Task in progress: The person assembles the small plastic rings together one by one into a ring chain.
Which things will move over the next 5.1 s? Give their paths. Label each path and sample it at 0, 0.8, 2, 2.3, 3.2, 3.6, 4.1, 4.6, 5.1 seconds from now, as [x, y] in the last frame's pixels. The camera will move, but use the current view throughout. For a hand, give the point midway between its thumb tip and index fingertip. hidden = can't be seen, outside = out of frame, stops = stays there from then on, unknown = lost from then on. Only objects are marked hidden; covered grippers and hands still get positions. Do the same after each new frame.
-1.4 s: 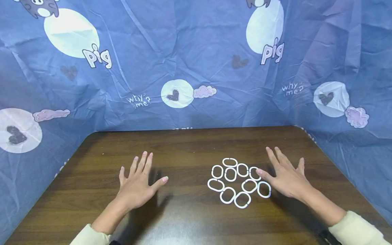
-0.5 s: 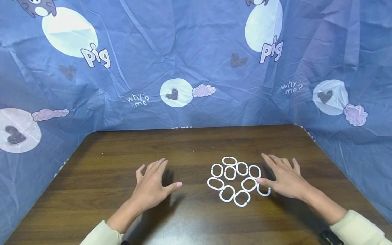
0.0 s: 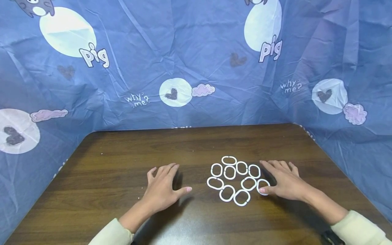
left hand: [183, 173] [200, 176] [211, 182] stops
right hand: [254, 172] [256, 177] [258, 181] [258, 182] [257, 184] stops

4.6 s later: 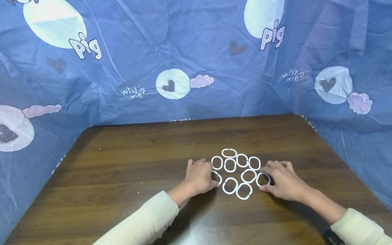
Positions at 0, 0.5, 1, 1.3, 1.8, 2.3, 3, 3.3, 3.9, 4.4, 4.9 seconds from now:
white plastic ring: [214, 178] [214, 178] [215, 179] [215, 179] [211, 177] [204, 181] [205, 178] [205, 177] [205, 171] [205, 167] [205, 166]
white plastic ring: [263, 180] [264, 180] [263, 180] [263, 179] [262, 178] [260, 176] [259, 175] [255, 171] [241, 161] [231, 155] [223, 151]
left hand: [212, 177] [211, 175] [211, 177] [213, 176] [212, 175] [204, 176] [203, 173] [203, 171] [203, 163] stops
right hand: [254, 177] [254, 177] [254, 178] [254, 177] [253, 175] [252, 173] [252, 171] [248, 168] [236, 160] [228, 152] [220, 147]

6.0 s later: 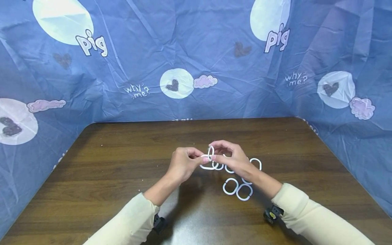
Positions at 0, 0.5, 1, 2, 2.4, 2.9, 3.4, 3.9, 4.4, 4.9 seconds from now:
white plastic ring: [208, 162] [205, 159] [207, 160] [208, 164] [208, 162] [205, 161] [202, 159] stops
white plastic ring: [211, 153] [213, 151] [211, 149] [208, 151] [206, 150] [203, 148] [200, 146] stops
left hand: [205, 157] [200, 155] [200, 157] [203, 152] [201, 151] [197, 150] [194, 149] stops
right hand: [208, 150] [209, 150] [208, 147] [204, 150] [202, 150] [220, 147] [237, 146] [250, 154] [251, 162] [249, 162]

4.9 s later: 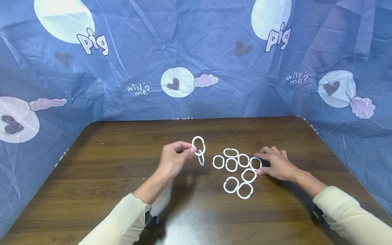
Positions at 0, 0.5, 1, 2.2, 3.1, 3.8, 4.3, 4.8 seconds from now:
white plastic ring: [255, 164] [258, 164] [260, 162] [243, 150] [228, 149] [218, 148] stops
right hand: [250, 161] [250, 162] [253, 159] [237, 149] [222, 148] [213, 148] stops

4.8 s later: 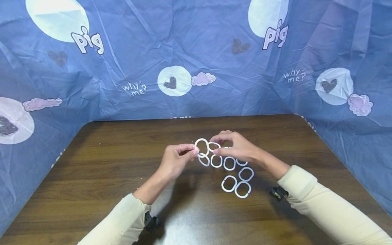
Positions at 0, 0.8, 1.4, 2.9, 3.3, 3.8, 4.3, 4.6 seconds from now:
white plastic ring: [204, 160] [205, 164] [206, 160] [194, 163] [194, 165] [193, 164] stops
white plastic ring: [202, 148] [205, 152] [205, 151] [194, 152] stops
white plastic ring: [214, 147] [211, 139] [209, 138] [196, 140] stops
left hand: [197, 150] [198, 154] [195, 148] [188, 140] stops
right hand: [209, 146] [206, 138] [205, 137] [212, 142] [223, 142] [229, 144] [234, 150] [234, 154]

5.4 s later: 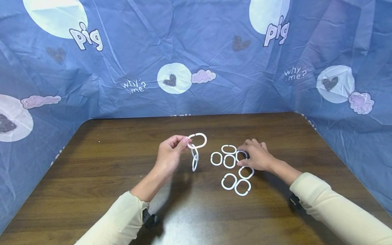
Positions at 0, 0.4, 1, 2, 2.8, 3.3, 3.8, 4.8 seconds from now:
white plastic ring: [195, 152] [194, 152] [194, 152] [195, 153] [197, 153] [199, 155] [200, 157] [201, 158]
white plastic ring: [197, 141] [197, 141] [196, 142] [198, 142] [200, 143] [202, 143] [204, 145] [203, 147]
white plastic ring: [242, 157] [242, 157] [242, 156] [232, 140] [223, 132] [213, 131] [205, 132] [204, 136]
left hand: [188, 139] [188, 139] [187, 140] [189, 140] [190, 140] [193, 141] [195, 142] [195, 143]
right hand: [233, 155] [233, 155] [234, 155] [228, 138] [220, 129] [211, 127] [203, 128] [201, 133]

